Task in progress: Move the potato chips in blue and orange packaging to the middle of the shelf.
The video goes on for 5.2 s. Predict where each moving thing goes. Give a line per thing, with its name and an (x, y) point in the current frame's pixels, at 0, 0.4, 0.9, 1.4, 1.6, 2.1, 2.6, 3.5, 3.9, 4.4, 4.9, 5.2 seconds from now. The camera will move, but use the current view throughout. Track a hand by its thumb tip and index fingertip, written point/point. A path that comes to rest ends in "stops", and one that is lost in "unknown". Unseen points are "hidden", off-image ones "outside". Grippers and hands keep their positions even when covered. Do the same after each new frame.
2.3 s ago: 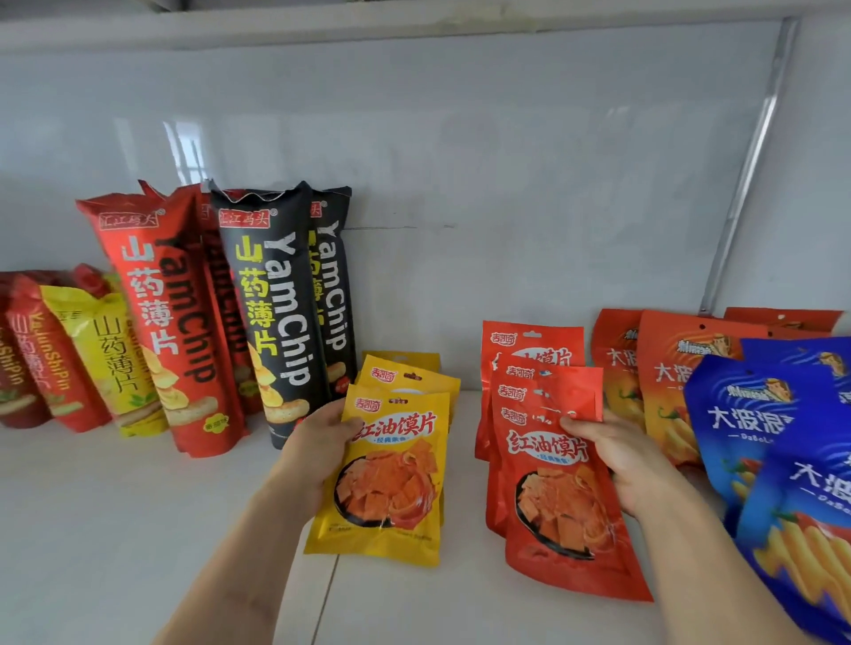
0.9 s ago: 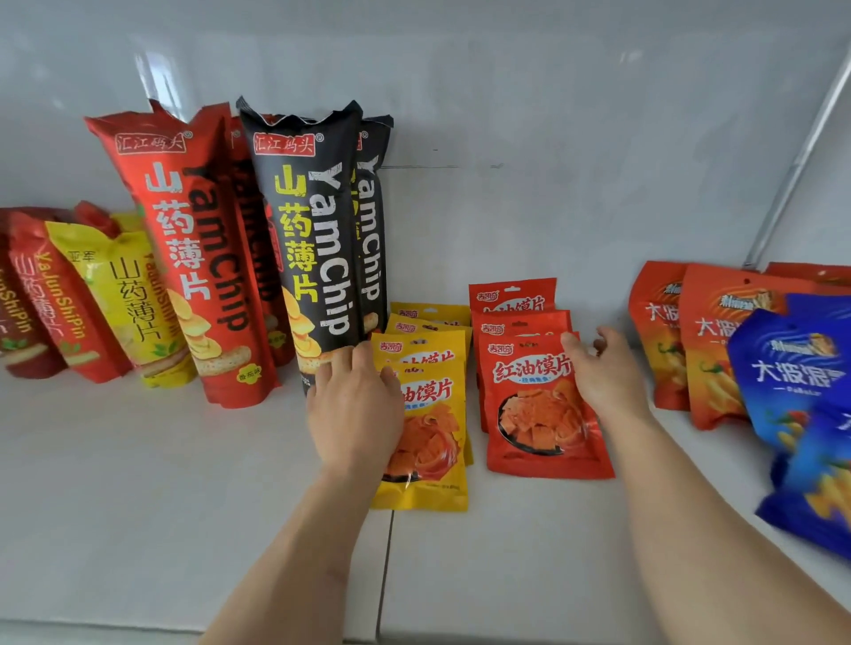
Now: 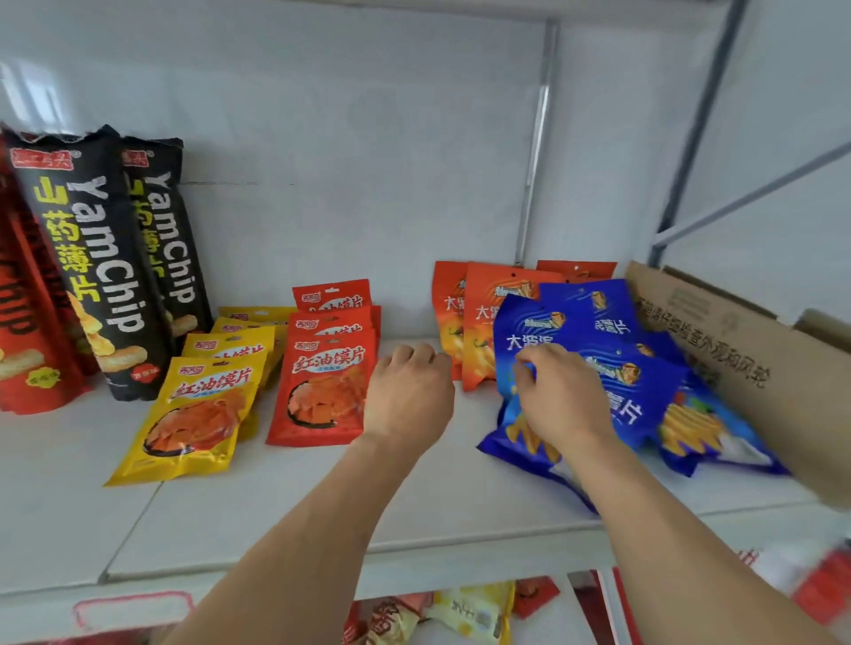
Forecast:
pair of blue potato chip bags: (585, 392) (538, 409) (512, 425) (505, 422) (503, 415) (502, 414) (487, 401) (451, 316) (452, 314) (450, 317) (419, 310) (410, 295)
blue potato chip bag: (705, 419) (705, 419) (705, 419) (705, 419) (705, 419) (659, 396) (622, 396) (534, 398) (545, 401) (544, 402) (514, 388) (497, 382)
blue potato chip bag: (598, 309) (598, 309) (598, 309) (598, 309) (598, 309) (598, 309) (598, 309) (598, 309) (598, 309) (584, 344) (584, 370) (608, 338)
left hand: (435, 382)/(434, 378) (508, 373)/(483, 370) (524, 368)/(525, 379) (499, 360)/(497, 370) (489, 355)/(486, 368) (490, 354)/(489, 367) (468, 344)/(465, 356) (454, 315)/(466, 334) (477, 345)/(473, 347) (480, 348)/(479, 362) (447, 339)/(447, 345) (429, 329)/(432, 334)
right hand: (520, 362)/(520, 361) (618, 411)/(646, 396) (570, 385)/(584, 368) (567, 366)/(576, 348) (582, 352)/(589, 338) (647, 370)/(659, 360) (634, 368)/(664, 366) (530, 359)/(545, 363) (559, 333)/(571, 354) (597, 327)/(632, 335) (609, 340)/(620, 353) (635, 304)/(641, 319)

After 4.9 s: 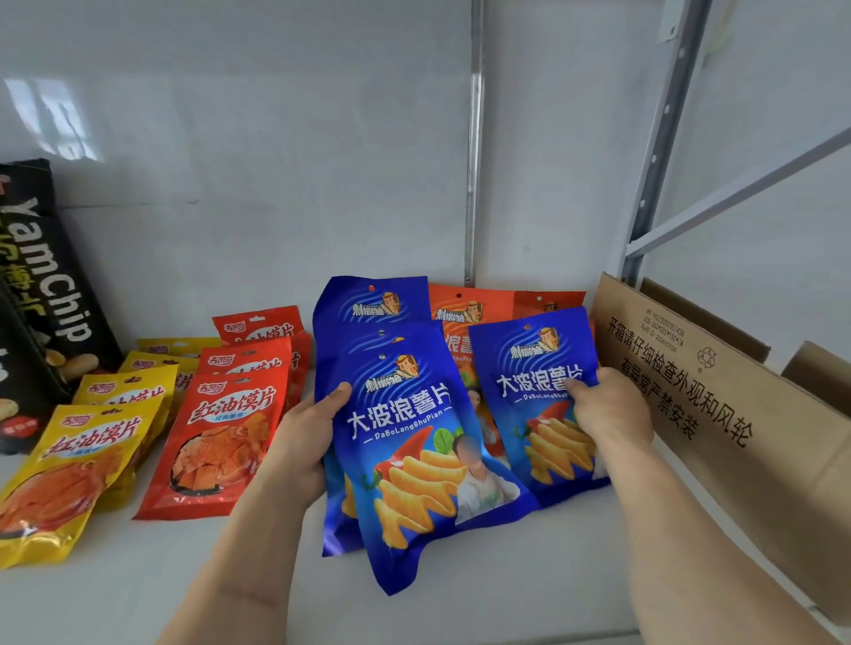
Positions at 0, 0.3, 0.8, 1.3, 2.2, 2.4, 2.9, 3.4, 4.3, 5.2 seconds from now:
pair of blue potato chip bags: (366, 332) (347, 319) (341, 307) (319, 315) (299, 301) (308, 300) (346, 301) (350, 311) (333, 306) (344, 301)
blue potato chip bag: (419, 452) (393, 447) (359, 340) (336, 355) (302, 339) (311, 341) (351, 339) (359, 343) (334, 333) (344, 340)
blue potato chip bag: (545, 403) (563, 374) (400, 489) (360, 486) (314, 459) (317, 454) (356, 452) (368, 451) (298, 445) (312, 450)
pair of orange potato chip bags: (459, 332) (459, 332) (459, 332) (459, 332) (451, 349) (480, 353) (543, 360) (552, 364) (508, 390) (519, 386)
left hand: (356, 383)/(361, 387) (333, 373)/(338, 378) (335, 370)/(344, 380) (331, 388)/(325, 388) (283, 377)/(275, 380) (290, 376)/(283, 380) (327, 383)/(325, 382) (337, 356)/(308, 336) (324, 345)/(290, 325) (439, 348)/(426, 322)
right hand: (566, 373)/(580, 388) (586, 337)/(596, 353) (423, 409)/(443, 418) (401, 412)/(442, 403) (398, 378)/(402, 357) (410, 381)/(431, 362) (466, 379)/(496, 361) (466, 375)/(495, 356) (333, 404)/(363, 383) (534, 371)/(554, 357)

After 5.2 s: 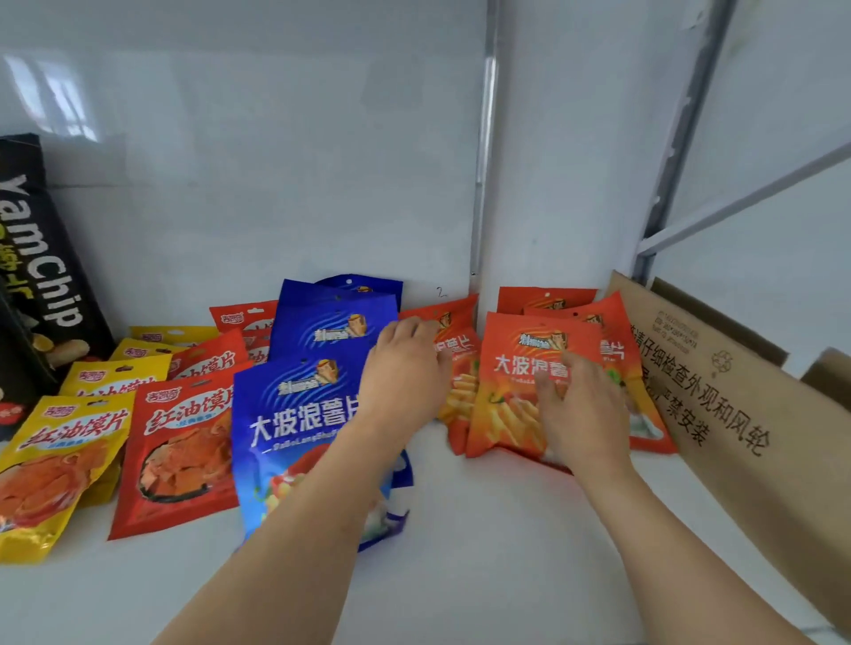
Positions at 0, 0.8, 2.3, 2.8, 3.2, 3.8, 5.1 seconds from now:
pair of orange potato chip bags: (525, 386) (526, 390) (492, 410) (492, 412) (473, 384) (450, 372) (443, 304)
orange potato chip bag: (618, 359) (618, 359) (576, 366) (573, 379) (577, 367) (591, 353) (511, 425)
left hand: (443, 344)/(431, 316) (446, 352)/(431, 349) (434, 348)/(427, 344) (435, 347)/(427, 344) (406, 329)/(398, 324) (381, 325)/(360, 314) (396, 324)/(425, 340)
right hand: (542, 370)/(562, 356) (544, 387)/(585, 360) (580, 362)/(613, 367) (593, 356)/(613, 362) (630, 339)/(619, 347) (654, 319)/(643, 328) (540, 365)/(541, 381)

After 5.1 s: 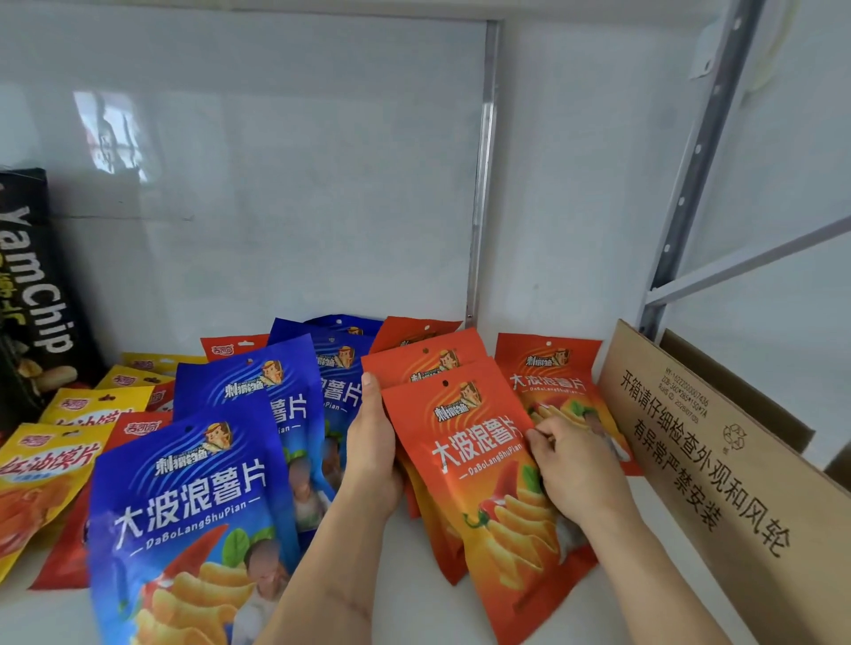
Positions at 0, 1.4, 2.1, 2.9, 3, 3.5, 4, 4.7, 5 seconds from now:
pair of orange potato chip bags: (423, 354) (418, 355) (420, 348) (491, 338) (498, 339) (529, 343) (531, 345) (540, 325) (550, 332)
orange potato chip bag: (489, 492) (489, 498) (470, 499) (513, 374) (523, 374) (559, 369) (557, 369) (552, 353) (554, 361)
orange potato chip bag: (558, 386) (555, 401) (631, 344) (570, 525) (572, 529) (574, 502) (579, 502) (582, 484) (581, 494)
left hand: (376, 371)/(408, 388) (406, 388)/(401, 383) (404, 376)/(401, 376) (467, 364)/(474, 375) (473, 361)/(481, 374) (502, 357)/(508, 380) (536, 391)/(512, 404) (544, 407)/(517, 399) (544, 406)/(505, 397)
right hand: (530, 423)/(531, 439) (553, 414)/(563, 417) (642, 364)/(658, 355) (583, 464)/(603, 479) (590, 463)/(621, 447) (599, 443)/(603, 421) (594, 438)/(597, 431) (594, 421)/(604, 417) (608, 426)/(643, 415)

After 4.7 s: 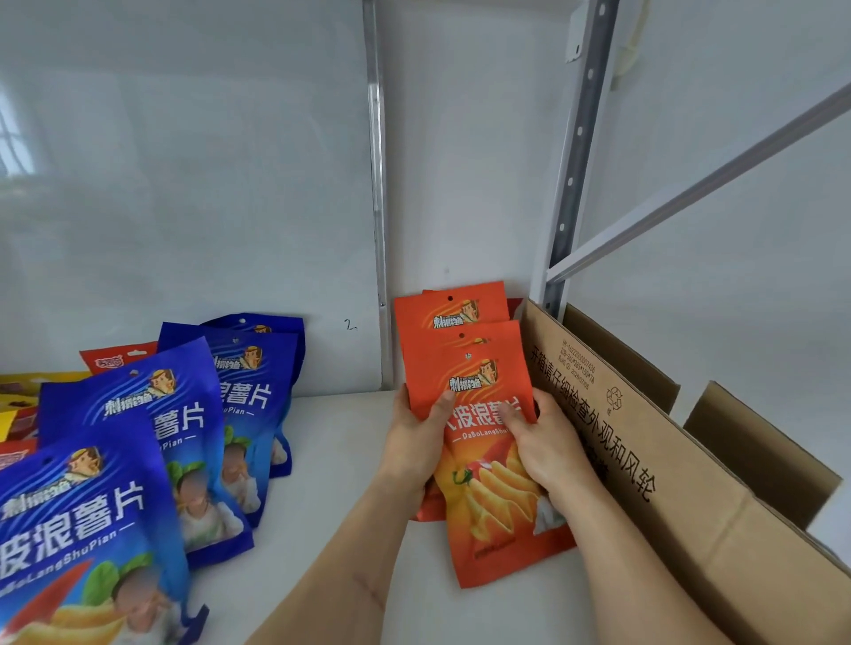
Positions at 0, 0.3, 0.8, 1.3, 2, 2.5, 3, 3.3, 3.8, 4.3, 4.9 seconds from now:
pair of blue potato chip bags: (250, 392) (250, 392) (250, 392) (250, 392) (250, 392) (250, 392) (229, 337) (224, 339) (228, 337) (304, 324) (310, 323)
blue potato chip bag: (170, 432) (170, 432) (170, 432) (170, 432) (170, 432) (134, 392) (199, 382) (226, 384) (240, 384) (321, 370) (324, 366)
blue potato chip bag: (82, 552) (82, 552) (82, 552) (82, 552) outside (158, 555) (191, 551) (205, 548) (222, 544) (314, 517) (330, 500)
pair of orange potato chip bags: (452, 309) (463, 315) (467, 314) stops
orange potato chip bag: (492, 459) (492, 469) (488, 461) (485, 455) (516, 447) stops
left hand: (454, 389)/(432, 383) (453, 388)/(420, 383) (457, 411)/(430, 400) (455, 411)/(417, 399) (117, 501)/(99, 459) (90, 531)/(13, 485) (134, 449)/(108, 449) (166, 446)/(138, 437) (183, 435)/(166, 429) (275, 413)/(254, 415) (284, 411)/(263, 400)
right hand: (501, 397)/(512, 392) (513, 401)/(548, 386) (511, 403)/(543, 396) (513, 403)/(547, 388) (260, 449)/(297, 415) (141, 462)/(184, 462) (212, 402)/(250, 413) (230, 384)/(257, 398) (222, 414)/(245, 417) (312, 396)/(334, 390) (314, 390)/(347, 381)

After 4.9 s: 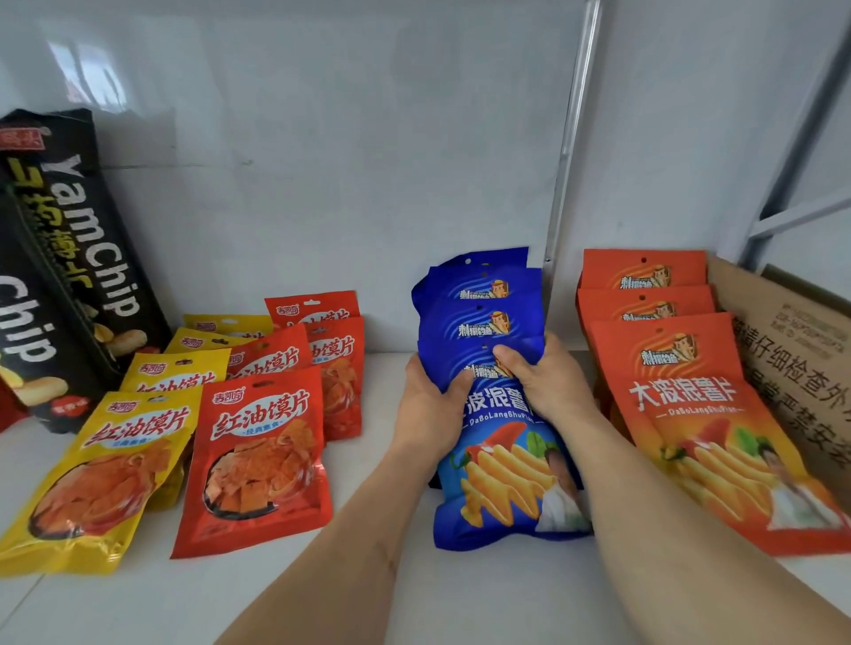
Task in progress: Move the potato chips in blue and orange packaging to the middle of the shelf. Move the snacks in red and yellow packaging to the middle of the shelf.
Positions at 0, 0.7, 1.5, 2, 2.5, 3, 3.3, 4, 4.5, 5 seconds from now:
red snack packets: (259, 459) (259, 459) (259, 459) (259, 459) (283, 447) (298, 446) (299, 439) (315, 436) (311, 428) (332, 430)
blue potato chip bag: (481, 322) (485, 312) (501, 309) stops
blue potato chip bag: (505, 452) (493, 447) (487, 434) (496, 444) stops
left hand: (470, 362)/(439, 350) (457, 364)/(437, 367) (429, 419)/(411, 393) (258, 436)/(228, 403) (271, 422)/(226, 403) (278, 378)/(266, 378) (277, 369)/(265, 362) (306, 382)/(289, 375) (305, 363)/(304, 364) (326, 367)/(313, 365)
right hand: (492, 343)/(513, 337) (506, 430)/(554, 395) (507, 419)/(557, 403) (342, 386)/(373, 361) (325, 378)/(340, 389) (354, 368)/(337, 388) (359, 363)/(343, 376) (359, 362)/(354, 366) (360, 357)/(368, 351) (367, 359)/(392, 362)

